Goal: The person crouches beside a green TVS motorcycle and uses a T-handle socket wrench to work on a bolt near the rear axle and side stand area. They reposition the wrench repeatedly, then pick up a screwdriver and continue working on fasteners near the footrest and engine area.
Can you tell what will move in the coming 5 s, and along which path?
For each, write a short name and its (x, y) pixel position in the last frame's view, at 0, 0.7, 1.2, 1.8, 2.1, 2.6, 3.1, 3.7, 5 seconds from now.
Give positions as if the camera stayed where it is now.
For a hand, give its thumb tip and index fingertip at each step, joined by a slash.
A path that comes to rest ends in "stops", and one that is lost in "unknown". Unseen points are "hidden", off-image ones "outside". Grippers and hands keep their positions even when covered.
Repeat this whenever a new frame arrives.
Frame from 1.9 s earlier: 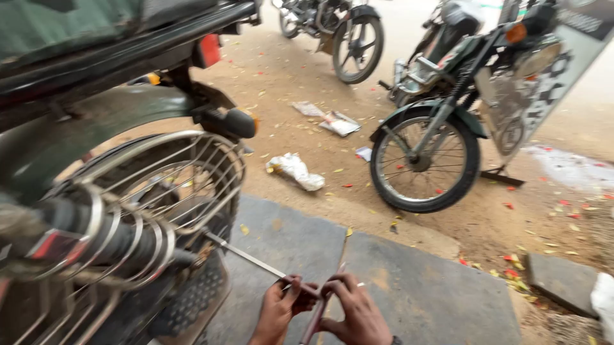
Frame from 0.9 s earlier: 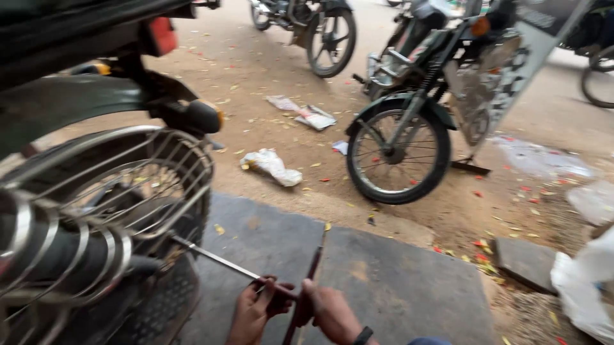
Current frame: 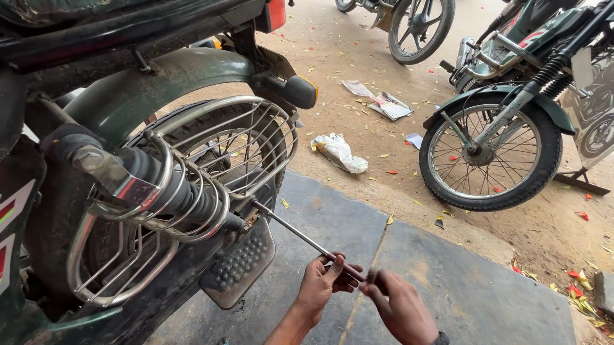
left hand: (340, 254)/(347, 260) (340, 257)/(346, 262) (342, 258)/(346, 261) (342, 258)/(346, 261) (341, 257)/(346, 261) (343, 258)/(347, 261) (344, 257)/(347, 259) (343, 257)/(345, 260) (329, 253)/(338, 268)
right hand: (363, 287)/(370, 283) (361, 313)/(376, 272) (366, 283)/(370, 282) (376, 257)/(367, 278) (378, 262)/(365, 278) (367, 301)/(372, 268) (377, 261)/(368, 284) (381, 257)/(367, 278) (342, 267)/(336, 255)

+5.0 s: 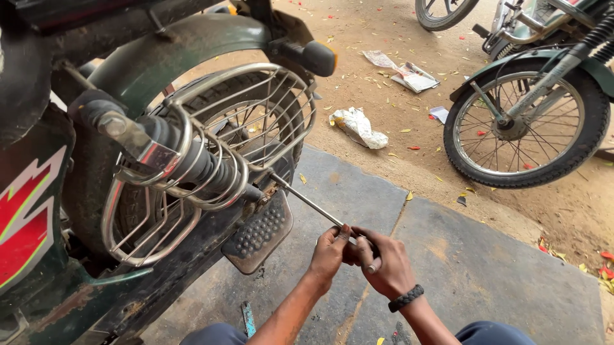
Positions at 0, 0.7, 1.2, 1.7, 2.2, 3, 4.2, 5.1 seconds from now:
T-handle socket wrench with maroon grip: (328, 217) (324, 232) (320, 236) (322, 240) (321, 238) (349, 238) (333, 242) (330, 243)
left hand: (346, 224)/(355, 240) (326, 233)/(333, 237) (322, 240)/(324, 242) (324, 242)/(325, 244) (320, 242)/(322, 245) (357, 258)/(356, 258) (353, 250)/(353, 256) (347, 245)/(353, 254)
right hand: (360, 238)/(354, 227) (357, 280)/(352, 248) (340, 288)/(347, 257) (334, 298)/(345, 259) (352, 277)/(355, 251) (382, 218)/(422, 196) (388, 280)/(384, 255) (364, 339)/(340, 309)

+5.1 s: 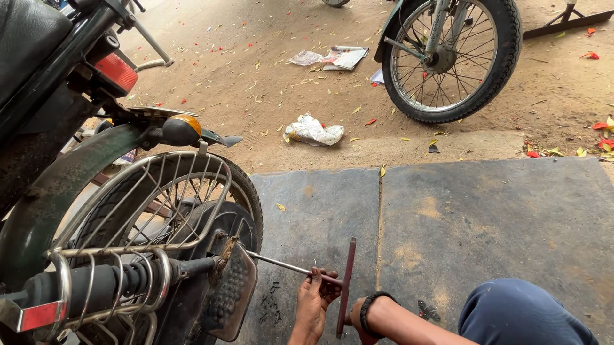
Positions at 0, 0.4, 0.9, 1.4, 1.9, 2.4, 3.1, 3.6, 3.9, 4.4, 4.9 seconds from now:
left hand: (315, 268)/(326, 273) (317, 268)/(328, 273) (321, 268)/(330, 274) (326, 266)/(335, 273) (322, 266)/(331, 274) (319, 266)/(327, 272) (325, 268)/(329, 274) stops
right hand: outside/(343, 325) outside/(336, 313) (349, 286)/(347, 244) (344, 267)/(352, 243) (360, 286)/(370, 257) (369, 307)/(366, 259) (373, 342)/(356, 307) outside/(345, 324) (358, 340)/(342, 299) (350, 291)/(347, 240) (376, 308)/(369, 245)

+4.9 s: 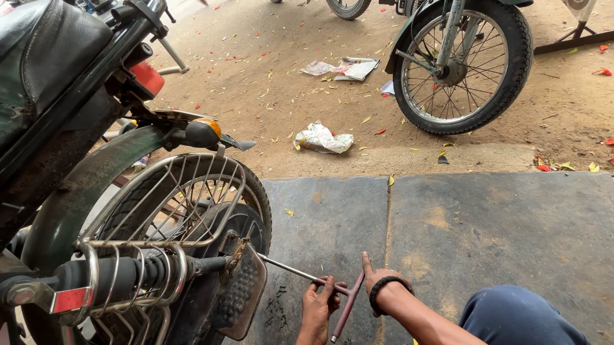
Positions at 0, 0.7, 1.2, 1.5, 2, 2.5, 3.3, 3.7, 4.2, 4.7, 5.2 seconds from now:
right hand: (376, 315)/(371, 253) (353, 325)/(371, 286) (338, 283)/(355, 282) (339, 260)/(357, 280) (358, 252)/(368, 231) (380, 318)/(367, 302) (358, 327)/(343, 295) (356, 269)/(347, 260) (383, 277)/(360, 238) (384, 324)/(363, 292) (379, 332)/(359, 318)

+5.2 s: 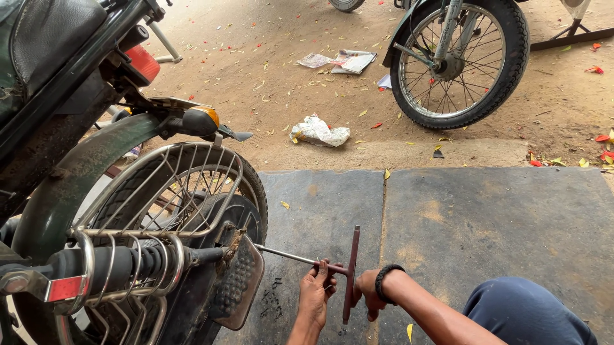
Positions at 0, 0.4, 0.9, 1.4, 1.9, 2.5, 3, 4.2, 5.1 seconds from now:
right hand: (374, 322)/(354, 308) (367, 323)/(355, 310) (363, 321)/(350, 308) (336, 292)/(344, 296) (339, 244)/(362, 281) (342, 242)/(365, 264) (336, 253)/(369, 267) (363, 250)/(365, 252) (350, 292)/(348, 255)

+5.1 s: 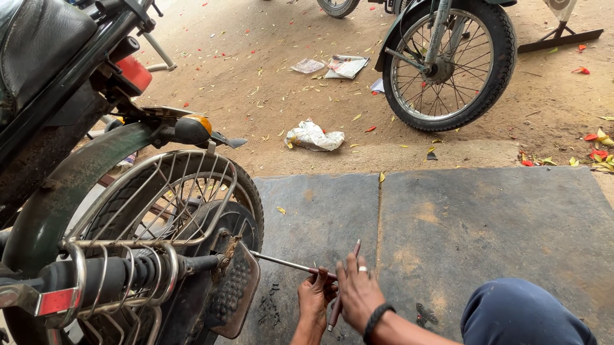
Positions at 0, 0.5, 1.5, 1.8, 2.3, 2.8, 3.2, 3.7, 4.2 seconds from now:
left hand: (324, 268)/(329, 277) (320, 264)/(330, 277) (316, 265)/(328, 279) (316, 263)/(328, 278) (319, 263)/(328, 277) (318, 280)/(308, 282) (313, 276)/(325, 273) (329, 269)/(338, 273) (331, 270)/(335, 276)
right hand: (348, 297)/(345, 260) (334, 279)/(349, 284) (352, 283)/(334, 266) (348, 280)/(339, 271) (335, 282)/(341, 278) (334, 276)/(344, 274) (336, 268)/(352, 262) (341, 251)/(369, 227) (334, 290)/(357, 287)

